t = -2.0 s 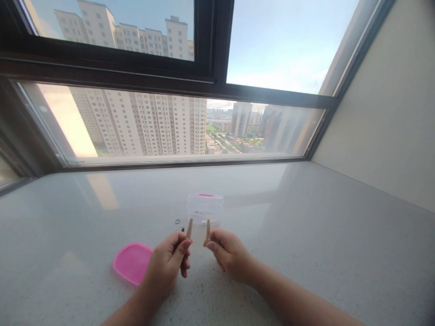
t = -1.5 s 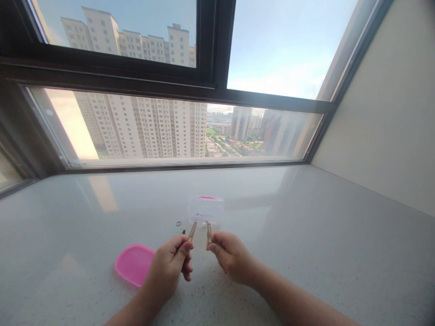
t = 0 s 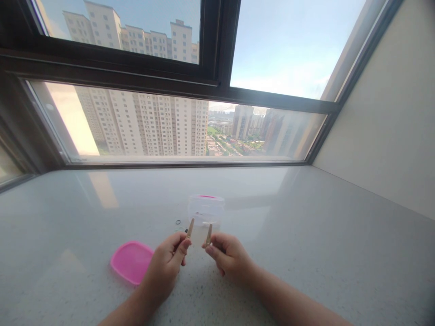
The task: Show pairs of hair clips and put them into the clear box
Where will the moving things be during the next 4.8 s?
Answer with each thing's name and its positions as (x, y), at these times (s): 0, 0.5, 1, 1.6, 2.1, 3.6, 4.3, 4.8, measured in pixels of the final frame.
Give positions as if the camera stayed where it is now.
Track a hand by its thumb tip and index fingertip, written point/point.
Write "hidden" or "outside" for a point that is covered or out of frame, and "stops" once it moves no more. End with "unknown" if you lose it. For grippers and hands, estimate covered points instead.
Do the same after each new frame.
gold alligator hair clip: (190, 229) (188, 227) (182, 224) (192, 230) (184, 223) (191, 229) (187, 226) (182, 224)
gold alligator hair clip: (209, 235) (209, 232) (226, 217) (208, 236) (222, 221) (211, 230) (216, 225) (224, 219)
left hand: (190, 239)/(191, 250) (191, 238)/(191, 248) (184, 235)/(186, 243) (190, 241)/(189, 253) (183, 236)/(186, 243) (189, 240)/(188, 253) (187, 238)/(188, 248) (184, 235)/(185, 243)
right hand: (204, 247)/(203, 251) (205, 244)/(206, 250) (222, 225)/(218, 231) (209, 249)/(211, 257) (220, 230)/(219, 239) (211, 240)/(209, 250) (214, 235)/(213, 243) (221, 228)/(221, 237)

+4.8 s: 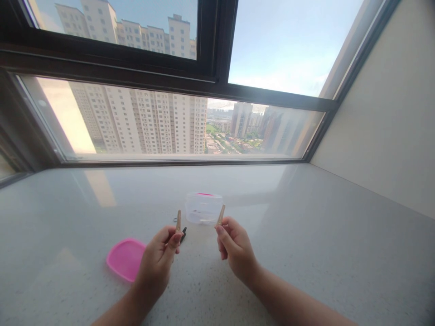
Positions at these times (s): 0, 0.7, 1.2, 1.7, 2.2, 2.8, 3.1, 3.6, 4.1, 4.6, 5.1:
gold alligator hair clip: (179, 221) (191, 230) (190, 231) (190, 231) (186, 226) (182, 225) (184, 225) (191, 230) stops
gold alligator hair clip: (221, 216) (204, 232) (204, 232) (215, 220) (222, 215) (210, 225) (199, 241) (201, 238) (206, 225) stops
left hand: (180, 233)/(182, 240) (188, 241)/(187, 254) (188, 242)/(186, 258) (188, 241)/(185, 257) (184, 239)/(184, 250) (186, 237)/(186, 244) (186, 239)/(186, 247) (191, 243)/(189, 256) (191, 243)/(189, 256) (189, 242)/(186, 257) (188, 239)/(186, 251)
right hand: (218, 225)/(218, 233) (205, 245)/(206, 252) (202, 246)/(206, 252) (211, 231)/(216, 240) (218, 225)/(220, 234) (206, 238)/(214, 245) (198, 258)/(208, 260) (200, 251)/(201, 257) (206, 235)/(207, 245) stops

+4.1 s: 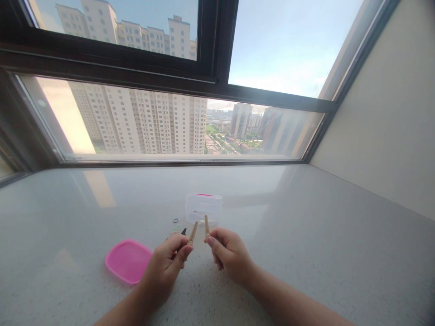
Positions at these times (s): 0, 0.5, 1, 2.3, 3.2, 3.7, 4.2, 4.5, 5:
gold alligator hair clip: (194, 232) (194, 232) (192, 229) (185, 223) (190, 226) stops
left hand: (191, 245)/(190, 257) (190, 243)/(186, 259) (188, 240)/(187, 253) (184, 233)/(183, 247) (187, 236)/(186, 250) stops

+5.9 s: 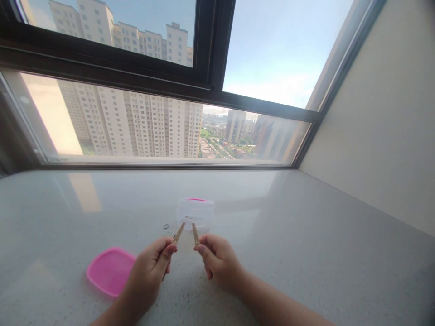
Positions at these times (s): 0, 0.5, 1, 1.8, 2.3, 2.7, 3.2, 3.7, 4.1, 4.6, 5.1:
gold alligator hair clip: (179, 233) (181, 236) (178, 234) (182, 238) (175, 233) (175, 235) (179, 235) (180, 238) (180, 241) (189, 246) (189, 246)
gold alligator hair clip: (195, 235) (195, 236) (202, 228) (194, 241) (202, 229) (197, 234) (197, 235) (195, 237) (189, 246) (188, 262) (195, 247)
left hand: (178, 244)/(174, 261) (179, 248)/(175, 264) (178, 246)/(177, 259) (180, 250)/(176, 266) (177, 245)/(178, 254) (176, 245)/(178, 253) (179, 246)/(179, 256) (178, 249)/(178, 261) (179, 249)/(179, 263) (187, 258)/(185, 272) (186, 259)/(183, 273)
right hand: (195, 245)/(197, 254) (194, 248)/(197, 256) (201, 238)/(200, 247) (194, 253)/(191, 259) (201, 239)/(202, 247) (197, 246)/(203, 248) (201, 246)/(205, 253) (201, 246)/(199, 255) (193, 254)/(195, 264) (188, 279)/(192, 281) (194, 262)/(198, 270)

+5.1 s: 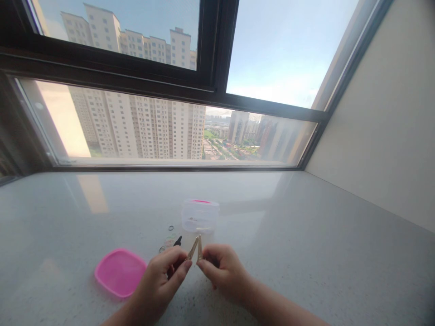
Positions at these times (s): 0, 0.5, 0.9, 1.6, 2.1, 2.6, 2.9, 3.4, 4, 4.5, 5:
gold alligator hair clip: (194, 248) (187, 244) (181, 242) (184, 241) (184, 237) (183, 237) (186, 240) (189, 242) (179, 236) (182, 245) (185, 245)
gold alligator hair clip: (200, 249) (212, 232) (214, 230) (202, 239) (207, 230) (213, 226) (206, 233) (204, 236) (212, 228) (201, 240) (199, 247)
left hand: (191, 261)/(188, 275) (188, 255)/(189, 265) (182, 249)/(185, 255) (186, 251)/(186, 260) (182, 249)/(183, 261) (181, 248)/(182, 259) (182, 251)/(185, 265) (184, 254)/(186, 268) (180, 249)/(181, 261) (183, 253)/(181, 256) (185, 254)/(181, 259)
right hand: (199, 264)/(203, 272) (209, 243)/(208, 250) (213, 241)/(209, 247) (204, 251)/(204, 261) (209, 241)/(207, 253) (212, 235)/(209, 244) (207, 244)/(204, 254) (204, 247)/(199, 254) (208, 239)/(209, 248) (198, 252)/(204, 262) (196, 263)/(204, 268)

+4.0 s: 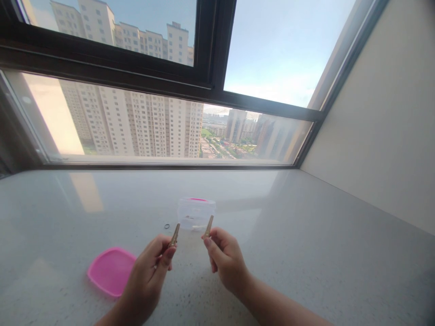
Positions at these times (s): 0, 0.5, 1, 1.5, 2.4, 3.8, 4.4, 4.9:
gold alligator hair clip: (175, 235) (178, 244) (181, 244) (183, 243) (174, 247) (178, 245) (178, 239) (174, 235)
gold alligator hair clip: (209, 226) (197, 238) (195, 246) (206, 231) (206, 233) (205, 233) (208, 228) (211, 228)
left hand: (176, 248)/(177, 260) (179, 251)/(177, 255) (181, 253)/(177, 258) (181, 255)/(173, 266) (174, 256)/(160, 273) (178, 254)/(167, 270) (176, 251)/(171, 268) (173, 248)/(176, 258)
right hand: (204, 238)/(205, 246) (194, 250)/(200, 260) (192, 261)/(200, 266) (203, 244)/(212, 252) (206, 247)/(216, 253) (201, 246)/(209, 255) (206, 239)/(203, 246) (209, 235)/(202, 240)

